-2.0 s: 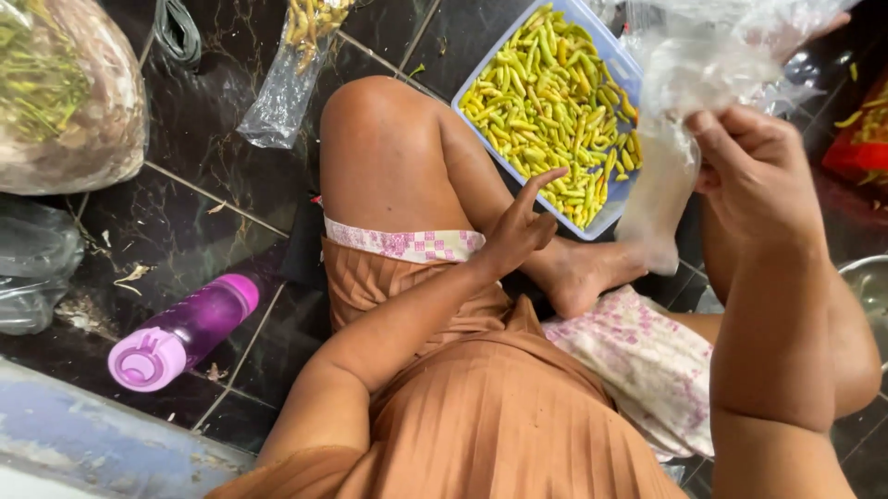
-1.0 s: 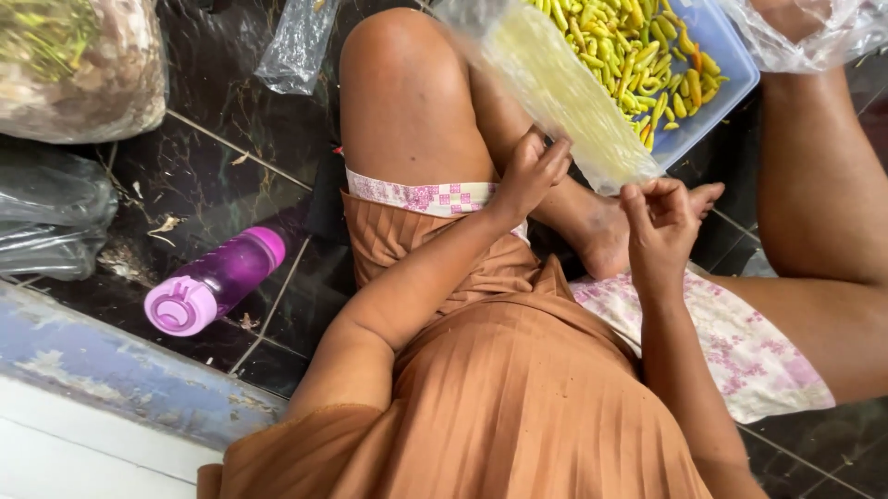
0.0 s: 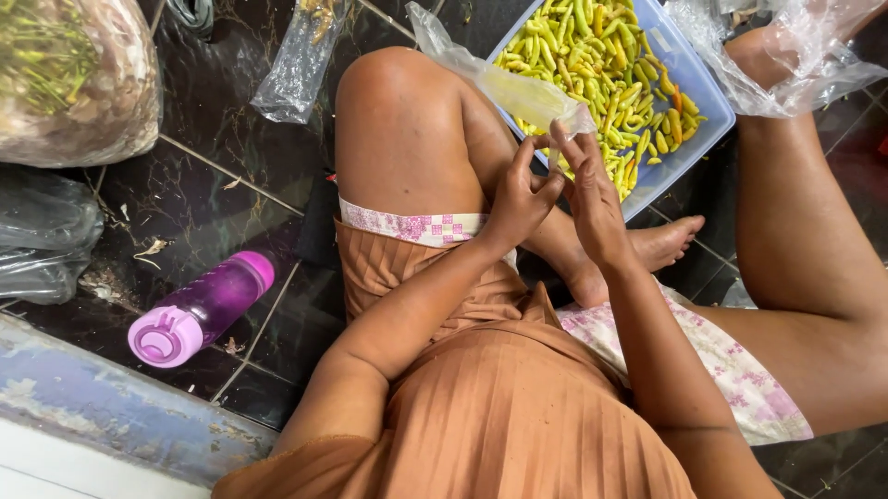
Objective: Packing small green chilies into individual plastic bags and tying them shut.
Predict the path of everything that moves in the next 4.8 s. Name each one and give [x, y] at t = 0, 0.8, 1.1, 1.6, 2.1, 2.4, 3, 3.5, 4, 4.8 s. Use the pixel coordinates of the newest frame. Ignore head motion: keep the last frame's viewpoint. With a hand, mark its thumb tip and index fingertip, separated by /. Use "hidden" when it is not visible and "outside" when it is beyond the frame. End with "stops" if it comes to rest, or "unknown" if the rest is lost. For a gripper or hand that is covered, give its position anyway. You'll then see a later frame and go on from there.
narrow clear plastic bag: [511, 89] [536, 90] [543, 90] [562, 98] [557, 114] [586, 113] [629, 131] [623, 132] [547, 91] [535, 79]
left hand: [556, 172]/[561, 147] [559, 160]/[565, 153] [569, 160]/[567, 153] [581, 186]/[582, 176] [581, 177]/[589, 169] [575, 184]/[595, 175] [591, 215]/[618, 203] [582, 202]/[605, 183] [569, 186]/[580, 174] [568, 144]/[567, 146]
right hand: [587, 163]/[558, 128] [587, 49]/outside [612, 122]/[620, 85] [631, 129]/[616, 96] [630, 174]/[636, 138] [667, 173]/[659, 150] [641, 166]/[644, 144] [642, 220]/[636, 205] [579, 153]/[585, 134] [607, 146]/[617, 116]

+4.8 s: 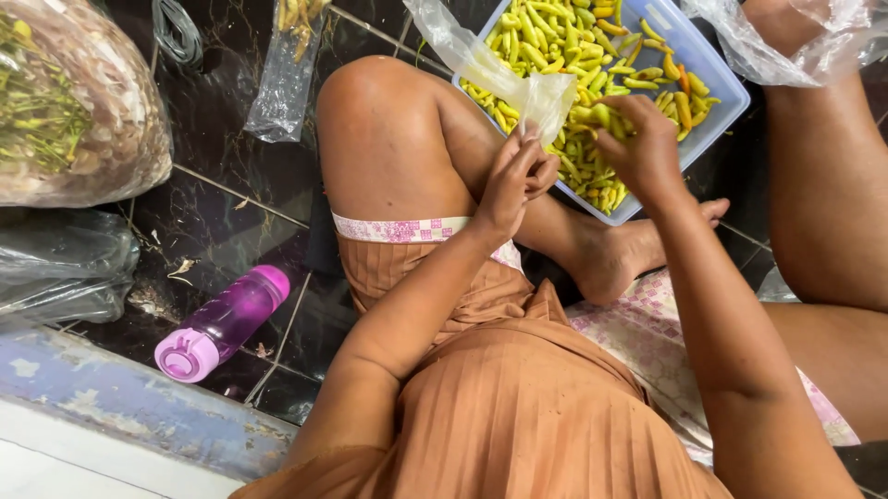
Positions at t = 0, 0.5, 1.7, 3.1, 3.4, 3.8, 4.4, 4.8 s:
narrow clear plastic bag: [499, 76] [532, 80] [555, 122] [587, 180] [558, 157] [564, 140] [577, 162] [586, 173]
handful of green chilies: [608, 119] [637, 127] [643, 167] [609, 183] hidden hidden hidden hidden
left hand: [541, 141]/[541, 143] [577, 157]/[582, 166] [606, 193]/[630, 171] [578, 198]/[609, 181] [562, 186]/[569, 200] [552, 178]/[550, 188] [564, 198]/[549, 218] [562, 184]/[569, 193]
right hand: [595, 134]/[602, 101] [638, 117]/[624, 110] [634, 181]/[638, 159] [612, 204]/[602, 132] [611, 209]/[613, 141] [612, 185]/[614, 165] [633, 84]/[631, 64] [546, 126]/[551, 60]

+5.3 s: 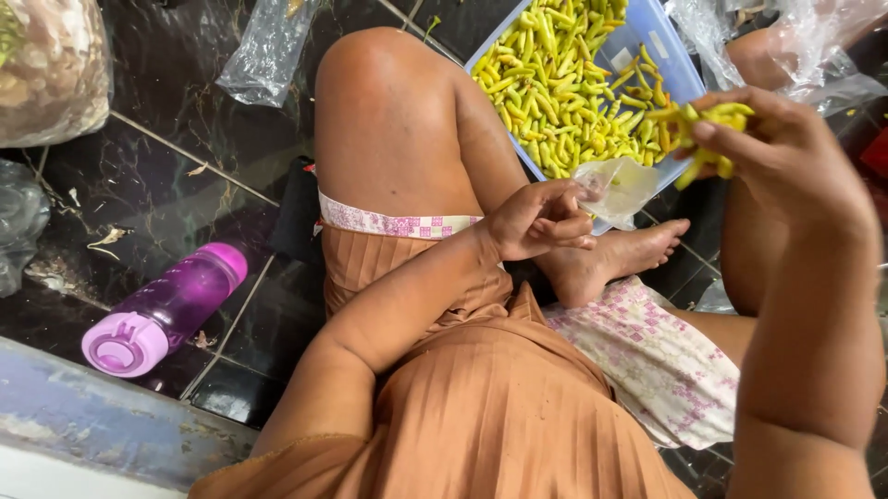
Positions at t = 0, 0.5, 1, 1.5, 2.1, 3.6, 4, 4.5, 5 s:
narrow clear plastic bag: [616, 190] [608, 194] [596, 185] [625, 174] [599, 187] [634, 190] [609, 149] [611, 154] [601, 162]
handful of green chilies: [705, 136] [662, 189] [658, 198] [681, 176] [659, 192] hidden hidden hidden hidden
handful of green chilies: hidden hidden hidden hidden hidden hidden hidden [685, 151] [726, 193]
left hand: [580, 188]/[579, 214] [592, 193]/[569, 220] [601, 199]/[583, 225] [626, 233]/[674, 217] [619, 228]/[640, 244] [616, 220]/[649, 212] [599, 183]/[636, 168] [608, 186]/[627, 187] [599, 195]/[583, 201]
right hand: [699, 135]/[688, 110] [653, 183]/[652, 184] [672, 219]/[648, 171] [664, 202]/[686, 154] [685, 209]/[680, 177] [730, 168]/[737, 151] [671, 138]/[654, 105] [701, 130]/[690, 116] [706, 201]/[702, 178]

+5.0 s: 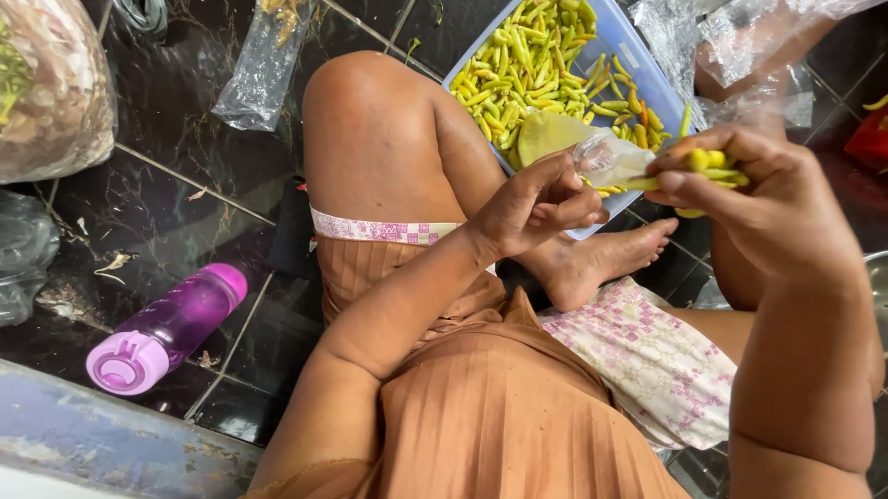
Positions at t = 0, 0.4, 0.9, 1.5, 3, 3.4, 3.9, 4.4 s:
narrow clear plastic bag: [576, 147] [558, 148] [619, 172] [582, 163] [576, 178] [567, 181] [565, 187] [576, 178]
handful of green chilies: [698, 169] [646, 169] [668, 167] hidden hidden hidden hidden hidden
handful of green chilies: hidden hidden hidden hidden [685, 135] [663, 201] [656, 198] [654, 179]
left hand: [577, 180]/[562, 186] [576, 179]/[564, 186] [592, 182]/[615, 184] [586, 186]/[562, 204] [576, 234]/[571, 232] [585, 213]/[558, 232] [585, 216]/[604, 224] [582, 230]/[629, 205]
right hand: [679, 179]/[674, 158] [619, 188]/[623, 156] [666, 205]/[671, 139] [663, 157]/[656, 138] [671, 137]/[671, 115] [661, 203]/[642, 188] [663, 189]/[639, 178] [649, 203]/[645, 148]

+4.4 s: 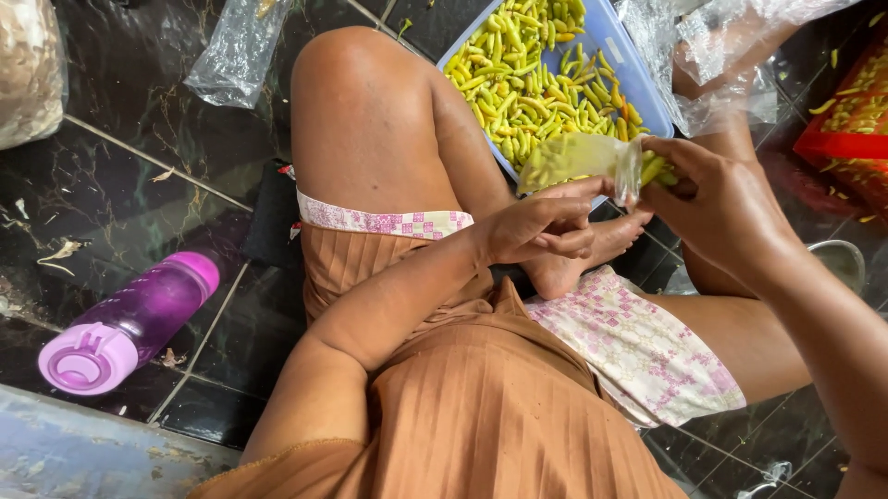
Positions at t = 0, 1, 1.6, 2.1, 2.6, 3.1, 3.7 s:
narrow clear plastic bag: [583, 164] [592, 146] [573, 149] [587, 153] [575, 167] stops
handful of green chilies: hidden hidden hidden hidden hidden [683, 127] [637, 189]
left hand: [587, 216]/[633, 193] [574, 203]/[613, 177] [585, 203]/[581, 209] [585, 211]/[596, 219] [591, 214]/[589, 222] [578, 219]/[603, 219] [592, 225]/[570, 238]
right hand: [649, 192]/[648, 138] [678, 171]/[663, 146] [616, 174]/[615, 140] [658, 147]/[659, 125] [550, 129]/[545, 101] [661, 140]/[666, 118] [633, 203]/[639, 177]

